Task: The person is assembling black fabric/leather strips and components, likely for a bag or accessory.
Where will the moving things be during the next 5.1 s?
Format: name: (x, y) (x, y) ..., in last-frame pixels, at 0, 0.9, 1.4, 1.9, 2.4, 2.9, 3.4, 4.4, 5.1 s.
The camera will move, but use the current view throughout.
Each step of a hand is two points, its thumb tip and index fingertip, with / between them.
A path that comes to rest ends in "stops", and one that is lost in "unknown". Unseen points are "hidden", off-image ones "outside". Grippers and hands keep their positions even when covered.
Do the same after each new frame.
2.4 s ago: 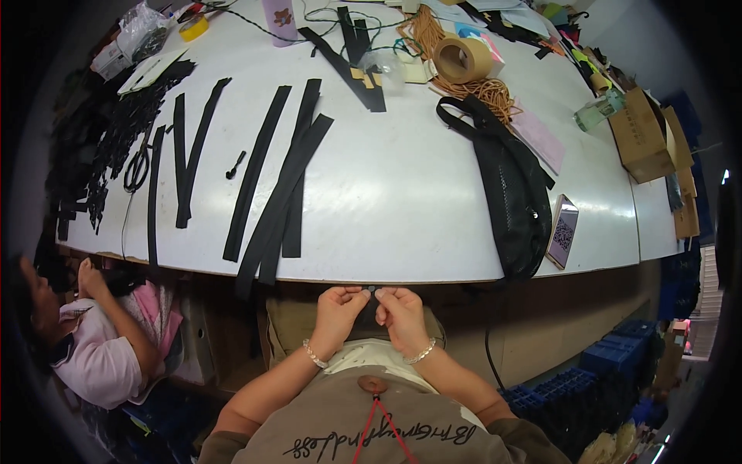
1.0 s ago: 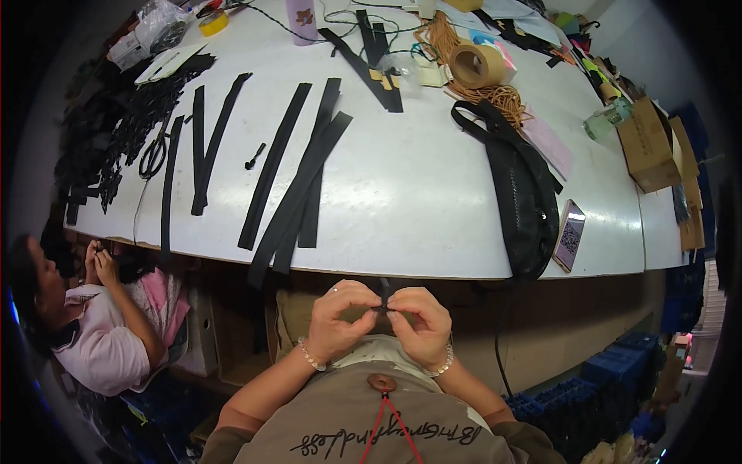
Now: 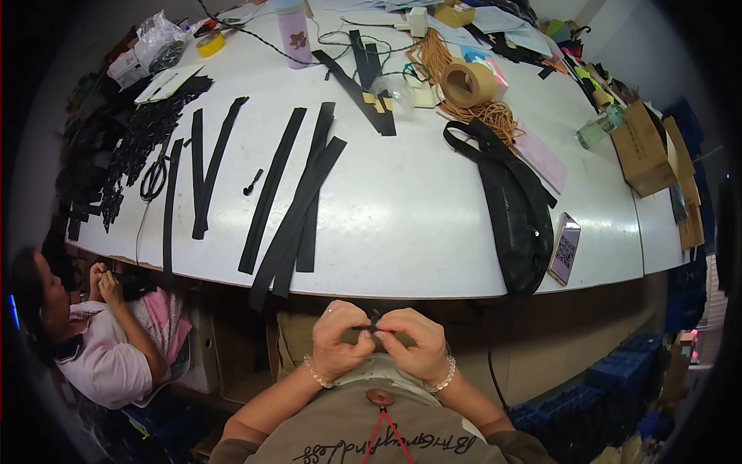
black zipper tape: (372, 332) (374, 327) (373, 330) (375, 338) (373, 342) (371, 335) (369, 344) (364, 346) (369, 350)
left hand: (367, 329)/(365, 324) (369, 331)/(369, 321) (367, 332)/(364, 326) (370, 342)/(370, 331) (370, 343)/(371, 335) (368, 341)/(364, 329) (365, 345)/(364, 340) (363, 345)/(359, 340) (370, 352)/(366, 343)
right hand: (383, 333)/(386, 325) (389, 331)/(389, 327) (392, 332)/(389, 329) (387, 338)/(388, 336) (384, 341)/(381, 341) (383, 336)/(382, 331) (381, 341)/(380, 338) (377, 346)/(376, 340) (379, 351)/(380, 350)

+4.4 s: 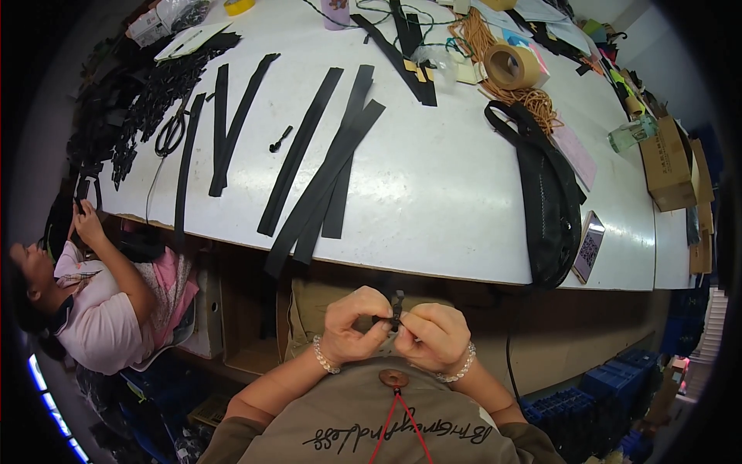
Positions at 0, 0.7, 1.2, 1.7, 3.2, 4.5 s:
left hand: (387, 322)/(385, 316) (396, 330)/(393, 320) (395, 333)/(394, 324) (401, 335)/(398, 323) (397, 331)/(395, 320) (386, 323)/(384, 314)
right hand: (403, 324)/(406, 318) (405, 329)/(407, 329) (405, 333)/(405, 333) (411, 330)/(411, 326) (406, 328)/(404, 324) (403, 321)/(403, 317)

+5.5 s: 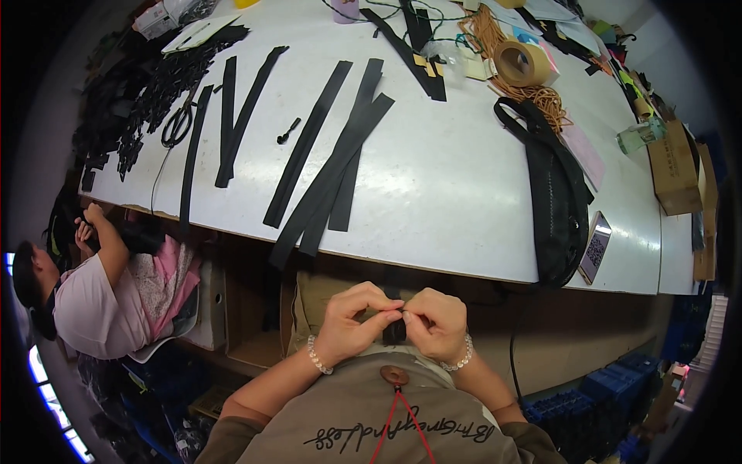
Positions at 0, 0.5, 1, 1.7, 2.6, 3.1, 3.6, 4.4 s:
black zipper tape: (397, 325) (397, 300) (396, 301) (394, 301) (396, 301) (392, 299) (402, 306) (402, 307)
left hand: (396, 314)/(397, 305) (399, 280)/(400, 276) (400, 278)/(399, 278) (398, 279)/(402, 281) (401, 276)/(404, 280) (397, 277)/(402, 280) (397, 298)/(399, 292) (397, 300)/(393, 293)
right hand: (407, 314)/(409, 315) (411, 283)/(407, 287) (412, 280)/(410, 287) (413, 280)/(412, 284) (414, 277)/(415, 280) (411, 276)/(409, 278) (414, 302)/(418, 297) (414, 305)/(415, 300)

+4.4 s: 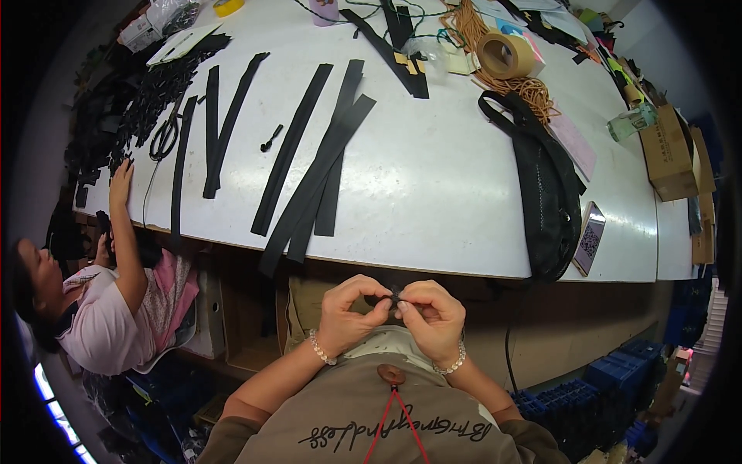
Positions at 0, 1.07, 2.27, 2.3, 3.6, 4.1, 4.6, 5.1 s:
black zipper tape: (392, 309) (390, 304) (390, 303) (390, 304) (394, 302) (397, 318) (394, 316) (408, 319)
black zipper slider with pull tab: (395, 295) hidden (384, 285) (386, 286) (395, 296) (392, 293) (393, 291) (397, 303)
left hand: (387, 301)/(383, 295) (392, 291)/(392, 282) (384, 288)/(385, 287) (385, 291)/(384, 289) (393, 307)/(397, 291) (389, 300)/(396, 287) (387, 302)/(391, 292) (399, 328)/(400, 323)
right hand: (404, 305)/(405, 301) (400, 294)/(400, 294) (398, 284)/(395, 287) (400, 287)/(397, 289) (405, 304)/(406, 299) (405, 300)/(405, 300) (406, 307)/(407, 308) (413, 305)/(415, 309)

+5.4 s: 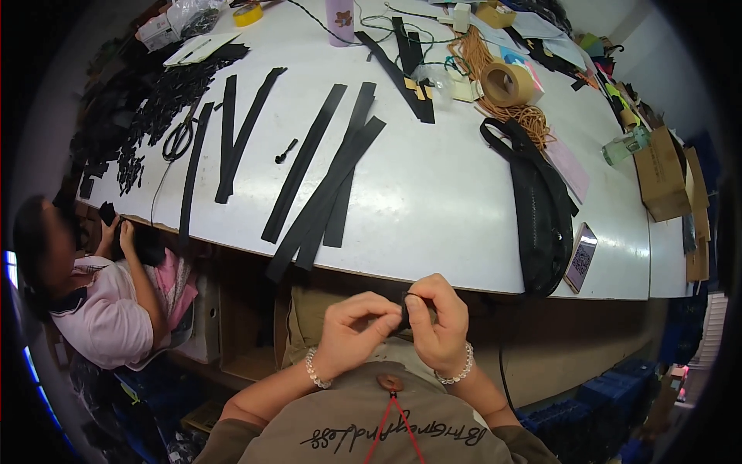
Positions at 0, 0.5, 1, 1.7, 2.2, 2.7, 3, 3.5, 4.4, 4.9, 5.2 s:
black zipper tape: (406, 313) (409, 292) (396, 238) (427, 266) (442, 277) (415, 302) (417, 298) (418, 306) (418, 305) (423, 304) (424, 294)
black zipper slider with pull tab: (399, 300) (398, 283) (386, 254) (370, 215) (396, 257) (397, 259) (397, 258) (400, 269) (404, 276) (400, 270) (396, 269)
left hand: (398, 323)/(401, 317) (387, 274)/(399, 272) (401, 250)/(397, 238) (358, 220)/(358, 206) (381, 254)/(392, 242) (391, 261)/(401, 247) (390, 262)/(400, 253) (392, 269)/(400, 263) (396, 277)/(405, 272) (402, 284)/(408, 280) (409, 294)/(415, 276)
right hand: (412, 300)/(415, 299) (421, 258)/(416, 265) (399, 260)/(401, 260) (416, 295)/(410, 283) (445, 278)/(427, 265) (416, 292)/(408, 288) (413, 291)/(409, 286) (411, 290)/(409, 291) stops

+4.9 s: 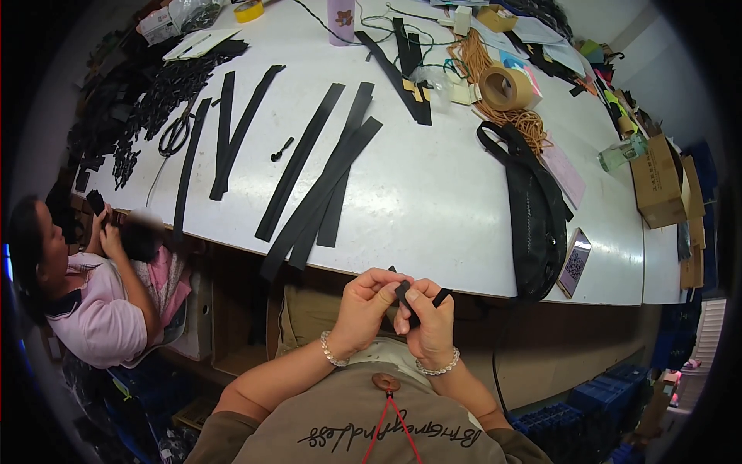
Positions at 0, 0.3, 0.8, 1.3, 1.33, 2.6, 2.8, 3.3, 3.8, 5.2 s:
black zipper tape: (415, 306) (416, 296) (390, 294) (387, 297) (387, 297) (385, 314) (384, 314) (384, 315) (384, 318) (383, 327)
black zipper slider with pull tab: (393, 271) (389, 270) (382, 268) (375, 266) (378, 269) (385, 304) (385, 304) (386, 305) hidden hidden
left hand: (395, 286)/(401, 281) (402, 296)/(407, 278) (383, 287)/(389, 276) (379, 288)/(381, 279) (380, 290)/(382, 282) (377, 306)/(384, 299) (379, 305)/(384, 298) (379, 307)/(386, 299) (379, 314)/(384, 305) (376, 318)/(378, 312)
right hand: (412, 291)/(408, 297) (409, 293)/(407, 292) (405, 300)/(404, 291) (400, 301)/(404, 300) (400, 301)/(403, 301) (390, 315)/(399, 319) (388, 316)/(398, 321) (392, 314)/(401, 318) (393, 315)/(398, 317) (389, 315)/(390, 318)

